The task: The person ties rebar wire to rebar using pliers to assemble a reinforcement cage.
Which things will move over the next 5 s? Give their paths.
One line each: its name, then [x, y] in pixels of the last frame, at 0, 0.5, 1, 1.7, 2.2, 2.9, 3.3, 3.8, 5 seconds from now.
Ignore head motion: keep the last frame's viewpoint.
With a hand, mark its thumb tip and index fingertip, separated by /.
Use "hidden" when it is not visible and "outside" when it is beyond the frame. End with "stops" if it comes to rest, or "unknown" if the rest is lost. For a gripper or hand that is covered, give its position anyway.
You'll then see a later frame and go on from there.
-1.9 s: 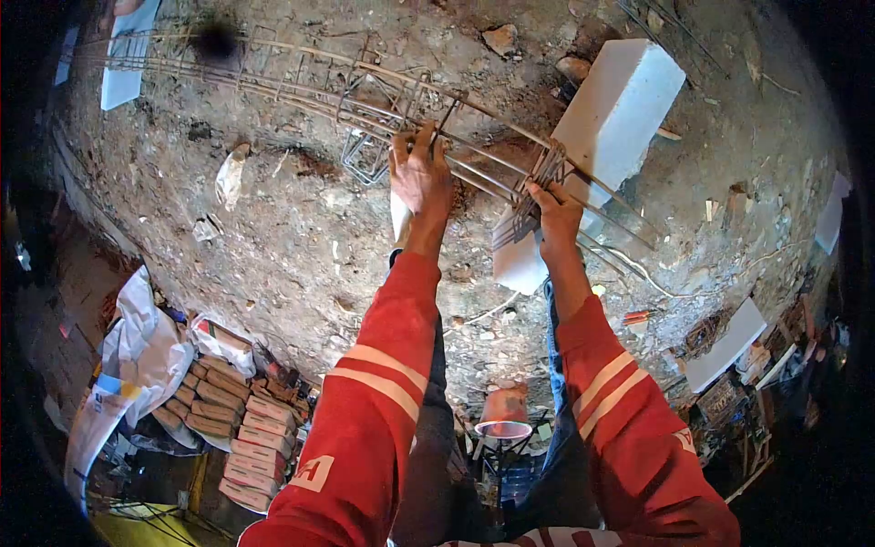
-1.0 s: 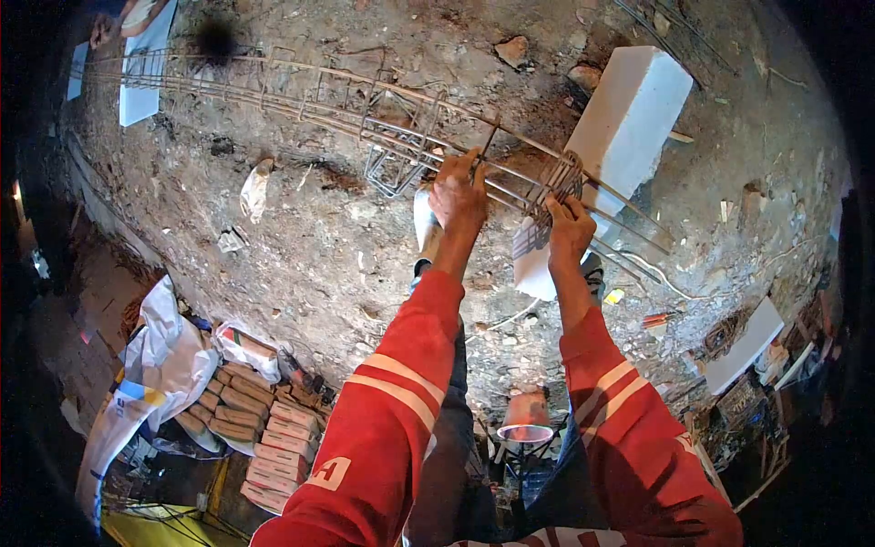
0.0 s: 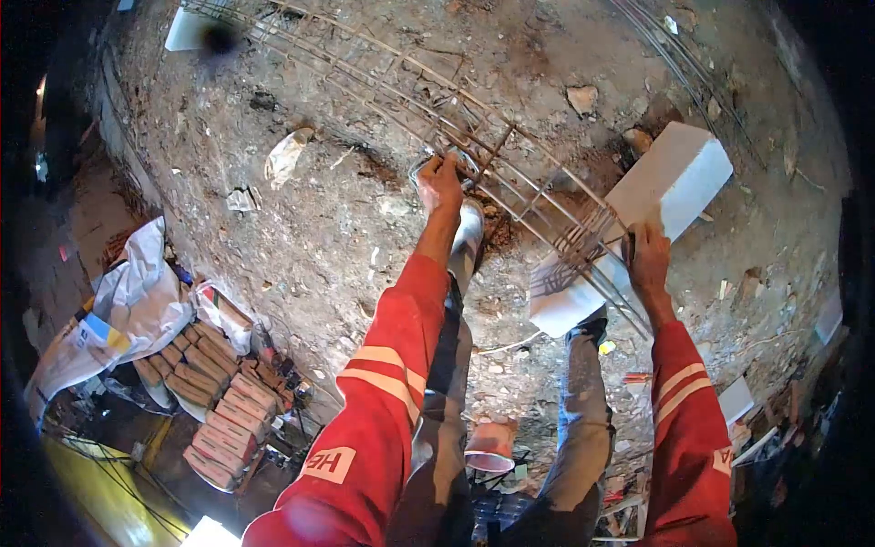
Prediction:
long rebar cage: [424, 109] [424, 109] [424, 109] [497, 180] [525, 190] [600, 195] stops
small bunch of rectangular steel stirrups: [591, 235] [592, 226] [607, 238] [639, 293] [636, 300] [638, 282] stops
left hand: [453, 155]/[457, 163] [464, 166]/[455, 175] [499, 224]/[513, 213] [546, 192]/[578, 175] [540, 186]/[569, 170] [510, 251]/[519, 253] [567, 268]/[562, 279] [628, 222]/[613, 196] [696, 205]/[719, 149]
right hand: [628, 239]/[634, 232] [590, 235]/[601, 238] [603, 245]/[603, 253] [638, 305]/[631, 303] [637, 305]/[633, 305] [629, 288]/[631, 288] [632, 290]/[631, 292] [575, 324]/[585, 331] [566, 305]/[553, 287]

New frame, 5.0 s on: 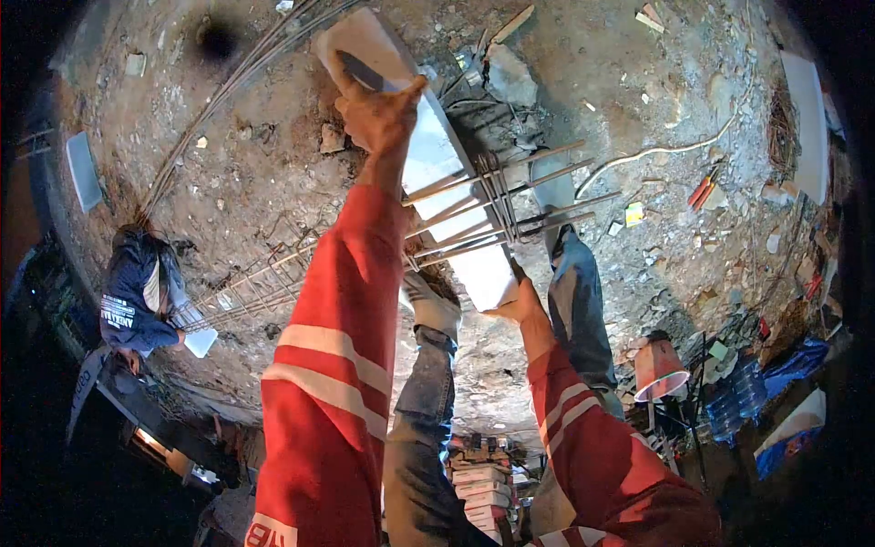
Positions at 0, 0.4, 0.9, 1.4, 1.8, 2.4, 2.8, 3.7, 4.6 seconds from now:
white concrete block: [431, 157] [431, 177] [422, 166] stops
small bunch of rectangular steel stirrups: [498, 197] [498, 197] [498, 197] [486, 192] [475, 199] [477, 199] [481, 197] [502, 195] [596, 165]
left hand: [422, 84]/[331, 53] [418, 88]/[330, 58] [382, 123]/[321, 110] [396, 239]/[379, 228] stops
right hand: [512, 261]/[489, 259] [511, 269]/[489, 269] [526, 258]/[534, 259] [480, 215]/[494, 203] [471, 218]/[481, 205] [476, 215]/[489, 203] [482, 213]/[490, 208] [501, 212]/[509, 209] [601, 176]/[603, 174]

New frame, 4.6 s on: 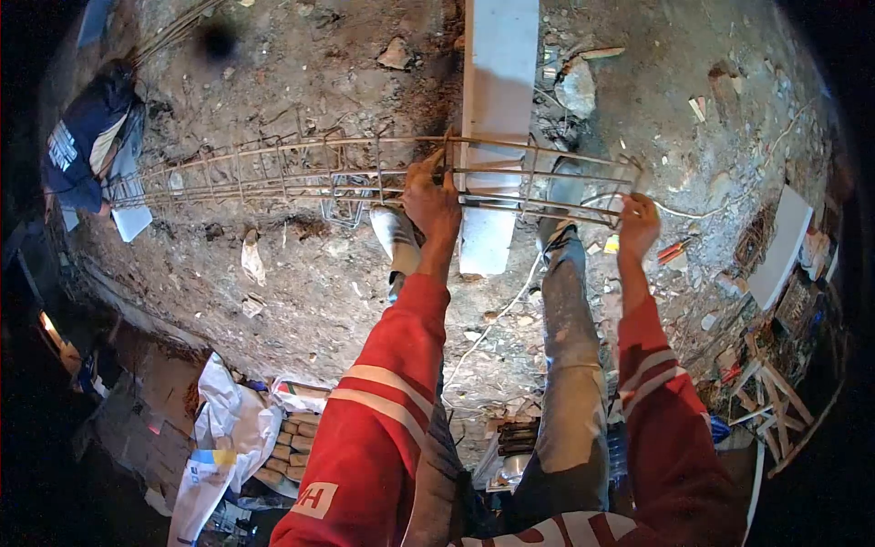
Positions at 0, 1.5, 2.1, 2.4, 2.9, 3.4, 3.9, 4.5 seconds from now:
small bunch of rectangular steel stirrups: [626, 189] [639, 299] [576, 143] [580, 140] [638, 194] [638, 153] [612, 206] [214, 448]
left hand: [447, 172]/[439, 154] [366, 203]/[354, 202] [366, 183]/[379, 188] [370, 183]/[380, 187] [451, 381]/[445, 368] [455, 432]/[452, 419] [402, 460]/[404, 447] [213, 461]/[217, 449]
right hand: [628, 199]/[629, 198] [641, 321]/[646, 314] [601, 160]/[602, 150] [600, 151]/[598, 141] [678, 214]/[668, 201] [657, 163]/[658, 151] [637, 243]/[638, 231] [200, 467]/[209, 466]

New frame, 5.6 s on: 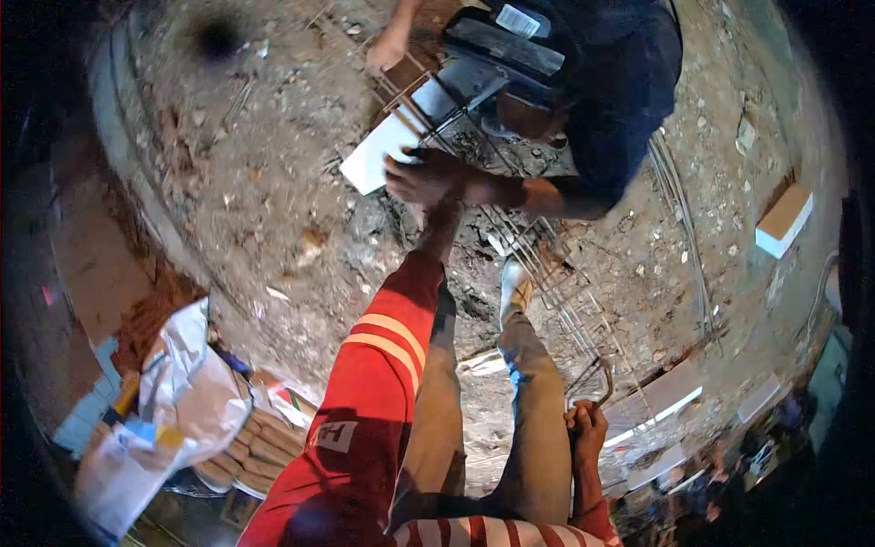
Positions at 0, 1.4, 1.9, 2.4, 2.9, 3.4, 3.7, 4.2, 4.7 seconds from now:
small bunch of rectangular steel stirrups: [591, 384] [499, 425] [495, 430] [508, 409] [545, 272] [559, 265] [557, 264] [531, 250] [544, 253]
left hand: [412, 160]/[397, 163] [507, 212]/[504, 206] [495, 200]/[495, 196] [472, 171]/[471, 160] [528, 244]/[523, 237] [535, 236]/[529, 230] [490, 197]/[487, 191] [530, 234]/[526, 225] [527, 234]/[519, 227]
right hand: [585, 405]/[576, 405] [488, 437]/[479, 439] [478, 447]/[477, 444] [498, 424]/[493, 421] [531, 278]/[526, 275] [549, 272]/[542, 265] [542, 275]/[533, 269] [517, 240]/[521, 247] [530, 249]/[530, 258]

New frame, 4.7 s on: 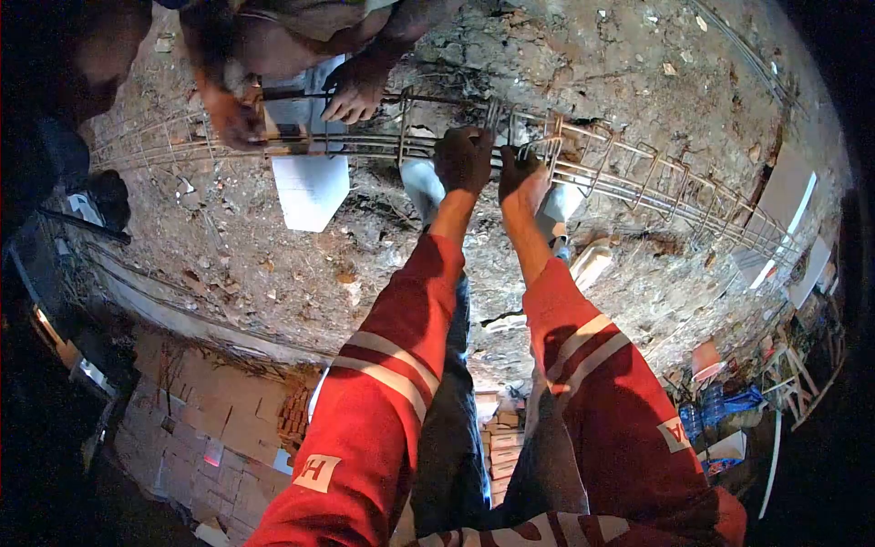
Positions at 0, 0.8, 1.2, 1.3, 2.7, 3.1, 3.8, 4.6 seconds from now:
small bunch of rectangular steel stirrups: [530, 139] [650, 154] [669, 150] [675, 158] [630, 157] [682, 181] [599, 148] [623, 160]
left hand: [490, 137]/[478, 136] [443, 158]/[448, 160] [461, 170]/[454, 172] [496, 166]/[490, 163] [584, 156]/[571, 151] [578, 145]/[570, 139] [559, 150]/[556, 148] [579, 163]/[572, 155]
right hand: [508, 150]/[521, 157] [662, 165]/[654, 151] [671, 161]/[674, 147] [675, 170]/[676, 169] [620, 164]/[623, 174] [673, 190]/[673, 191] [592, 158]/[593, 168] [621, 161]/[621, 172]

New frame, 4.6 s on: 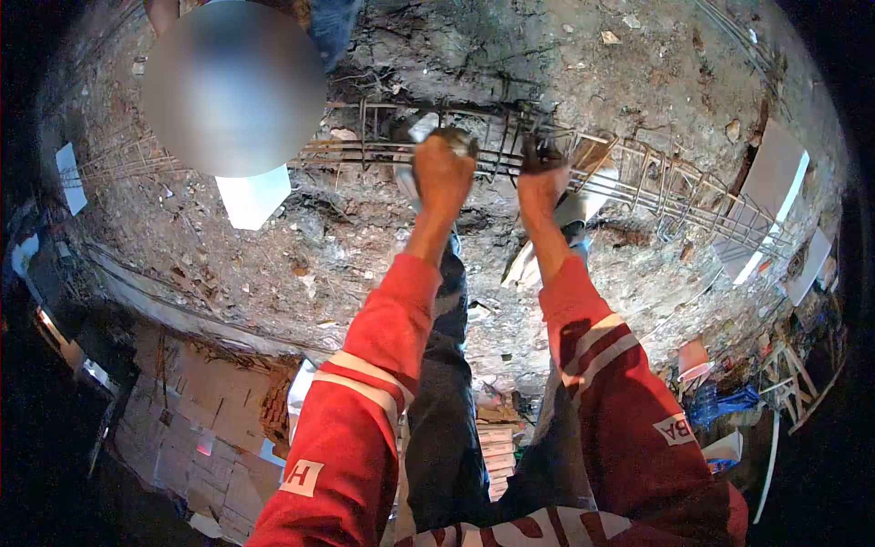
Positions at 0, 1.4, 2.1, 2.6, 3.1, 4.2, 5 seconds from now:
long rebar cage: [410, 139] [556, 157] [469, 142] stops
small bunch of rectangular steel stirrups: [533, 139] [598, 161] [610, 171] [600, 243] [589, 204] [626, 150] [646, 151]
left hand: [471, 148]/[462, 140] [535, 148]/[520, 146] [549, 193]/[546, 187] [573, 178]/[562, 177] [539, 156]/[520, 159] [477, 162]/[480, 164] [482, 175]/[485, 177]
right hand: [527, 140]/[535, 153] [582, 175]/[581, 177] [608, 174]/[595, 177] [628, 224]/[609, 228] [598, 187]/[595, 190] [638, 151]/[644, 150] [653, 152]/[660, 153]

